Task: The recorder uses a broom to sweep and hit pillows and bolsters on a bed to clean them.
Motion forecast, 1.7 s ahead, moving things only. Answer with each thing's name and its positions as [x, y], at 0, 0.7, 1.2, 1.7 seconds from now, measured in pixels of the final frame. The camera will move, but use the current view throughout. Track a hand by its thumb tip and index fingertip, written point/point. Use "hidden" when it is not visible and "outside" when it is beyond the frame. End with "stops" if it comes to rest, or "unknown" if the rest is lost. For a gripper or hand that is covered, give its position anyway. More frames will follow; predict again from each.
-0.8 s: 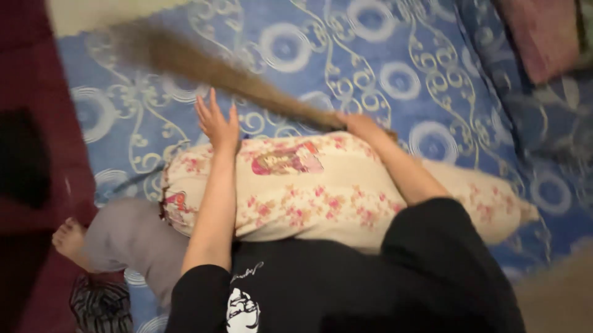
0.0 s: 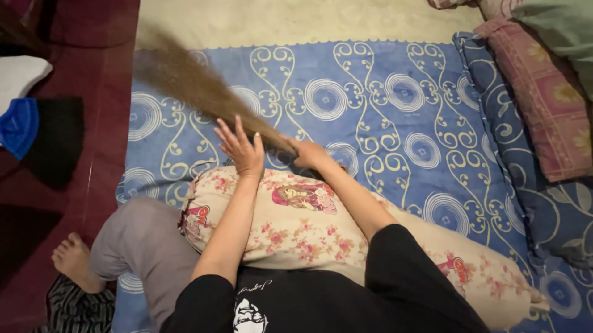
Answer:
brown stick broom: [232, 111] [397, 92] [315, 69] [314, 90]
left hand: [260, 134]/[237, 114] [285, 136]/[271, 115] [344, 141]/[325, 113] [332, 154]/[301, 139]
right hand: [298, 159]/[286, 132] [354, 127]/[370, 118] [313, 128]/[331, 100] [302, 142]/[319, 118]

